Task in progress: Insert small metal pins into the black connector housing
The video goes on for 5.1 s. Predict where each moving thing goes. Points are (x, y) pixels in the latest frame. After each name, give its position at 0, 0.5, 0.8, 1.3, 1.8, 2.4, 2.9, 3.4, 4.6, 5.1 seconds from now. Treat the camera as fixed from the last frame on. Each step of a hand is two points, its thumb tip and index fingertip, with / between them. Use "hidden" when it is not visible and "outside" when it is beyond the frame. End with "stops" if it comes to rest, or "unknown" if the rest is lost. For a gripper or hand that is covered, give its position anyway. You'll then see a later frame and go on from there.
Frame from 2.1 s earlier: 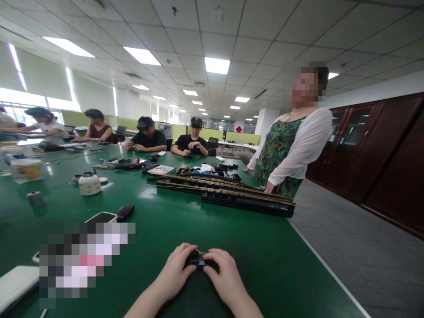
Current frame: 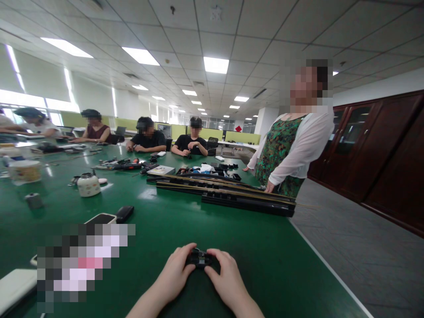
small metal pin clip: (201, 261) (202, 260) (202, 258) (202, 255) (203, 256) (204, 258) (204, 258) (214, 250) (222, 246) (207, 256)
left hand: (190, 266)/(196, 247) (193, 267)/(196, 245) (193, 266)/(197, 248) (196, 262)/(196, 238) (198, 263)/(198, 247) (197, 267)/(199, 248) (197, 266)/(199, 248) (195, 271)/(199, 253) (192, 269)/(199, 251) (194, 266)/(199, 248)
right hand: (209, 268)/(206, 253) (209, 266)/(205, 252) (211, 264)/(206, 250) (210, 260)/(205, 248) (207, 264)/(204, 251) (207, 263)/(203, 256) (208, 262)/(204, 255) (216, 254)/(214, 245) (223, 249)/(220, 243) (209, 261)/(205, 253)

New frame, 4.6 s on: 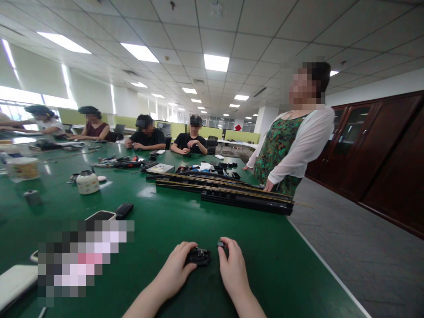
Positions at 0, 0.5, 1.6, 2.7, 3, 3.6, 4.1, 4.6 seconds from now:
small metal pin clip: (221, 244) (207, 253) (203, 258) stops
right hand: (222, 246)/(219, 240) (208, 258)/(204, 250) (207, 265)/(202, 256) (211, 265)/(206, 249) stops

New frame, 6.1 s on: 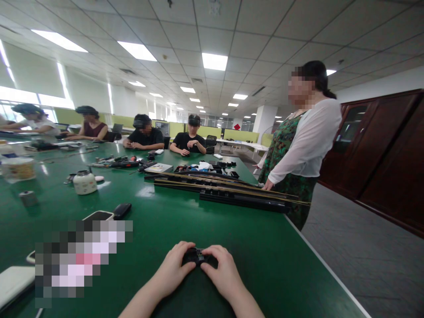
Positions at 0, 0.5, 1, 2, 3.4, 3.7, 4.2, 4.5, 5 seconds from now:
small metal pin clip: (201, 258) (202, 254) (214, 244) (224, 238) (201, 260) (201, 261) (200, 259) (201, 254) (198, 253)
left hand: (191, 264)/(197, 248) (191, 264)/(197, 249) (191, 265)/(197, 249) (190, 265)/(196, 249) (192, 264)/(198, 248) (191, 265)/(197, 246) (191, 263)/(197, 249) (192, 258)/(196, 239) (185, 236)/(197, 237)
right hand: (205, 265)/(201, 255) (207, 259)/(203, 251) (215, 248)/(215, 237) (224, 241)/(223, 234) (202, 267)/(199, 259) (203, 267)/(199, 259) (207, 266)/(203, 249) (207, 261)/(204, 246) (206, 259)/(203, 244)

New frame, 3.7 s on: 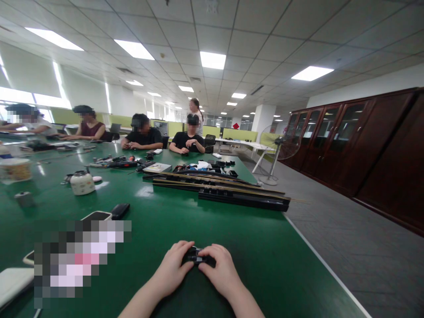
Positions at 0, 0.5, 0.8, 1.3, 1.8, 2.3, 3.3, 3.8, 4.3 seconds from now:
small metal pin clip: (199, 260) (199, 258) (200, 253) (197, 251) (196, 259) stops
left hand: (190, 263)/(196, 245) (190, 262)/(195, 247) (191, 257)/(195, 238) (184, 235)/(195, 236) (189, 245)/(198, 241) (188, 242)/(197, 239) (189, 243)/(197, 239) (189, 245)/(192, 244) (190, 243)/(194, 243)
right hand: (202, 265)/(198, 257) (206, 264)/(201, 248) (205, 260)/(203, 244) (204, 257)/(201, 243) (199, 267)/(195, 255) stops

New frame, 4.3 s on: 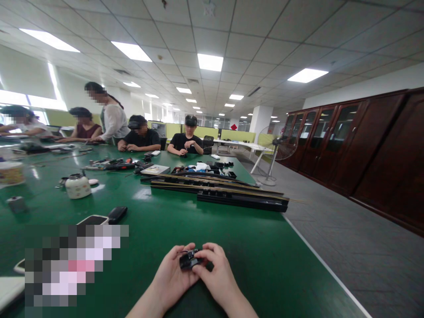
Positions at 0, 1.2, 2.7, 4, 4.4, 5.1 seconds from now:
small metal pin clip: (194, 261) (196, 259) (222, 237) (194, 265) (190, 260) (193, 256)
left hand: (189, 247)/(192, 246) (188, 243)/(196, 244) (185, 237)/(195, 246) (186, 239)/(196, 249) (185, 238)/(195, 247) (186, 241)/(198, 244)
right hand: (198, 269)/(194, 258) (200, 266)/(194, 255) (221, 240)/(221, 232) (197, 272)/(191, 262) (200, 271)/(192, 249) (202, 261)/(200, 244)

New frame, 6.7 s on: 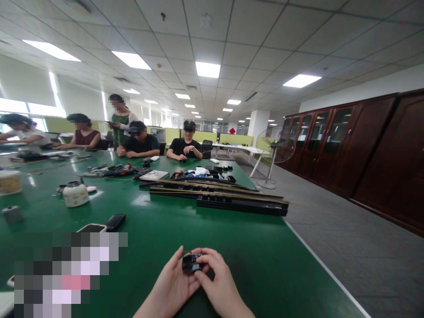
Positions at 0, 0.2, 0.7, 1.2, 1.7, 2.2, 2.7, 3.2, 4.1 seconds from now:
small metal pin clip: (195, 267) (195, 266) (199, 263) (207, 255) (220, 244) (224, 242) (199, 262) (195, 268) (193, 267)
right hand: (200, 274)/(195, 265) (200, 273)/(195, 265) (202, 270)/(198, 261) (208, 260)/(207, 252) (221, 248)/(221, 239) (225, 245)/(224, 237) (202, 267)/(200, 259) (197, 275)/(192, 266) (202, 274)/(195, 256)

